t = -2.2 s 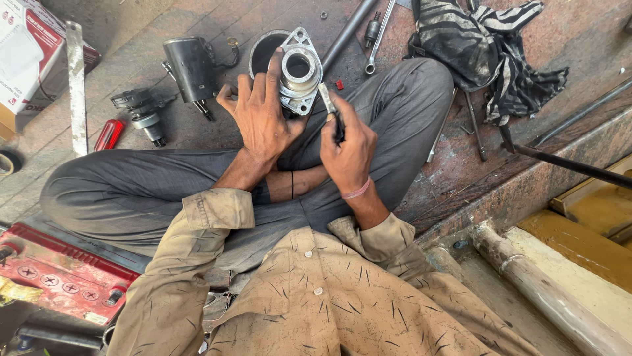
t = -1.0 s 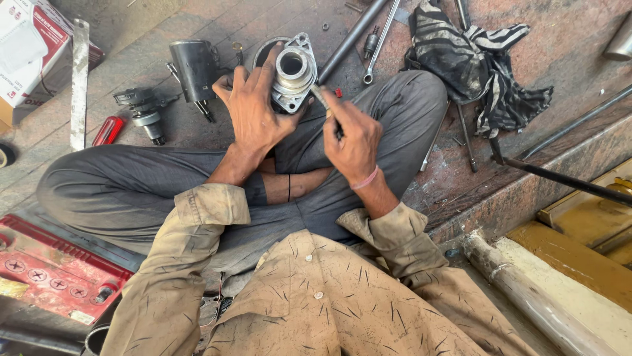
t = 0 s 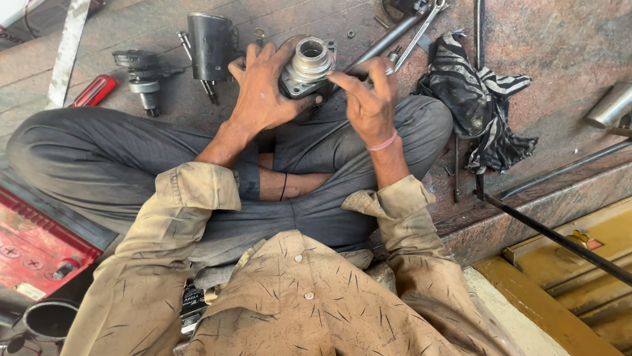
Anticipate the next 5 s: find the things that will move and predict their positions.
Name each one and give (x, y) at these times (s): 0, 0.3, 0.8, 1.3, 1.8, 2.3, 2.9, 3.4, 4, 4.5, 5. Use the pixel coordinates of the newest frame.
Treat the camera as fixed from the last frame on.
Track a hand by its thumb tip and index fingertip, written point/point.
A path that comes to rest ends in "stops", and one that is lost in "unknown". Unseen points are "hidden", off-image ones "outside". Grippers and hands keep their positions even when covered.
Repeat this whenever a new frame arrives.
small scraper blade with black handle: (355, 77) (350, 76) (362, 49) (363, 51) (362, 54) (349, 68) (330, 88) (335, 78) (335, 70) (334, 80) (334, 75)
left hand: (317, 106)/(301, 42) (318, 104)/(302, 39) (314, 113)/(277, 30) (305, 97)/(277, 43) (308, 89)/(285, 37) (316, 99)/(288, 19) (312, 108)/(296, 35) (312, 105)/(295, 38) (319, 102)/(304, 36) stops
right hand: (345, 82)/(334, 74) (345, 84)/(328, 77) (367, 49)/(368, 41) (365, 44)/(366, 38) (363, 52)/(358, 40) (346, 63)/(346, 56) (318, 81)/(314, 72) (332, 75)/(320, 63) (333, 72)/(320, 61) (334, 76)/(321, 68) (333, 76)/(325, 71)

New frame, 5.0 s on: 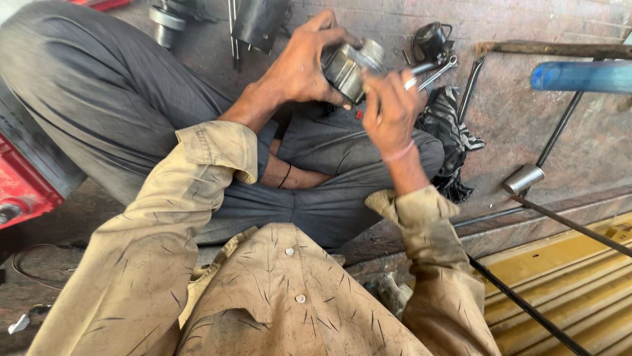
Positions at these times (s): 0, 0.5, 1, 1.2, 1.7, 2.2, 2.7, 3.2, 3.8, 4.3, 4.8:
small scraper blade with black handle: (372, 87) (367, 93) (357, 97) (368, 83) (358, 100) (362, 87) (368, 77) (372, 83) (375, 89) (383, 92) (381, 92)
right hand: (370, 88)/(366, 81) (363, 94)/(360, 91) (359, 98)/(353, 86) (365, 89)/(362, 77) (363, 95)/(352, 88) (368, 87)/(358, 78) (369, 78)/(364, 69) (369, 78)/(368, 68) (371, 78)/(371, 70) (371, 84)/(374, 77) (370, 86)/(374, 82)

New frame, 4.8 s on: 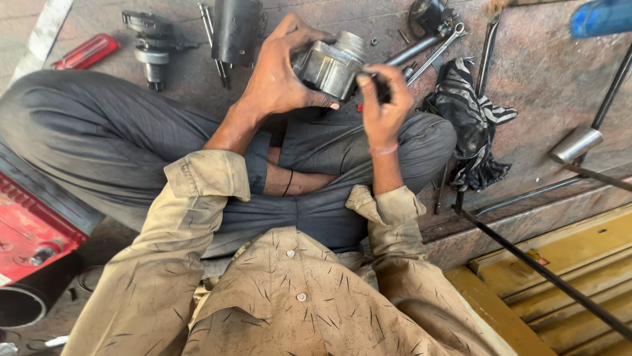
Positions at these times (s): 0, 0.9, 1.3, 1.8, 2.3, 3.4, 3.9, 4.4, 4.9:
small scraper blade with black handle: (374, 83) (369, 92) (364, 81) (366, 86) (366, 88) (350, 96) (355, 98) (355, 101) (351, 89)
left hand: (332, 108)/(330, 40) (328, 107)/(326, 39) (329, 105)/(329, 40) (324, 108)/(330, 45) (325, 111)/(332, 50) (317, 51)/(333, 48) (323, 46)/(334, 47) (324, 44)/(332, 44) (314, 35)/(327, 48)
right hand: (361, 79)/(365, 73) (358, 87)/(364, 82) (362, 80)/(367, 79) (362, 86)/(369, 83) (362, 87)/(368, 85) (348, 94)/(351, 90) stops

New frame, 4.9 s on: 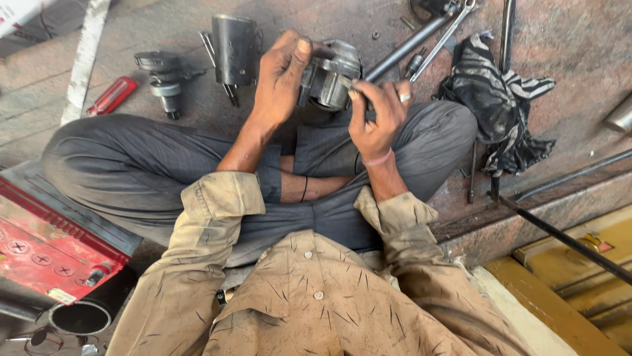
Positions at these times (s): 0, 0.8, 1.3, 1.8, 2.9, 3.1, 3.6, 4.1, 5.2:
small scraper blade with black handle: (354, 90) (348, 105) (359, 86) (359, 93) (357, 78) (350, 97) (355, 81) (354, 88) (356, 97)
left hand: (306, 45)/(325, 53) (309, 43)/(330, 53) (310, 44)/(329, 52) (308, 42)/(330, 51) (306, 41)/(328, 53) (307, 41)/(329, 52) (305, 41)/(327, 54) (290, 39)/(327, 54) (296, 39)/(326, 55)
right hand: (353, 95)/(357, 89) (337, 98)/(340, 94) (349, 83)/(353, 79) (347, 90)/(350, 85) (355, 81)/(357, 75) (345, 94)/(347, 88) (352, 84)/(351, 79) (352, 86)/(350, 79) (351, 92)/(351, 87)

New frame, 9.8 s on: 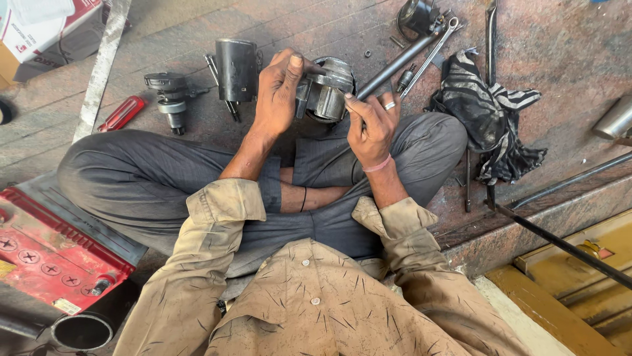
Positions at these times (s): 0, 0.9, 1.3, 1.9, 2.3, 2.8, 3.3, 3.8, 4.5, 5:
small scraper blade with black handle: (357, 110) (354, 103) (361, 105) (354, 112) (353, 112) (355, 98) (354, 120) (346, 132) (340, 137) (343, 128)
left hand: (298, 58)/(319, 72) (298, 58)/(317, 71) (297, 57)/(318, 69) (294, 55)/(312, 67) (295, 55)/(314, 69) (292, 55)/(311, 69) (294, 54)/(313, 68) (292, 57)/(312, 70) (292, 67)/(309, 77) (294, 71)/(310, 81)
right hand: (349, 102)/(349, 96) (352, 99)/(346, 94) (356, 100)/(356, 95) (344, 107)/(348, 104) (343, 108)/(346, 105) (351, 98)/(352, 93) (350, 116)/(351, 107) (342, 123)/(345, 111) (335, 124)/(341, 116) (339, 119)/(343, 111)

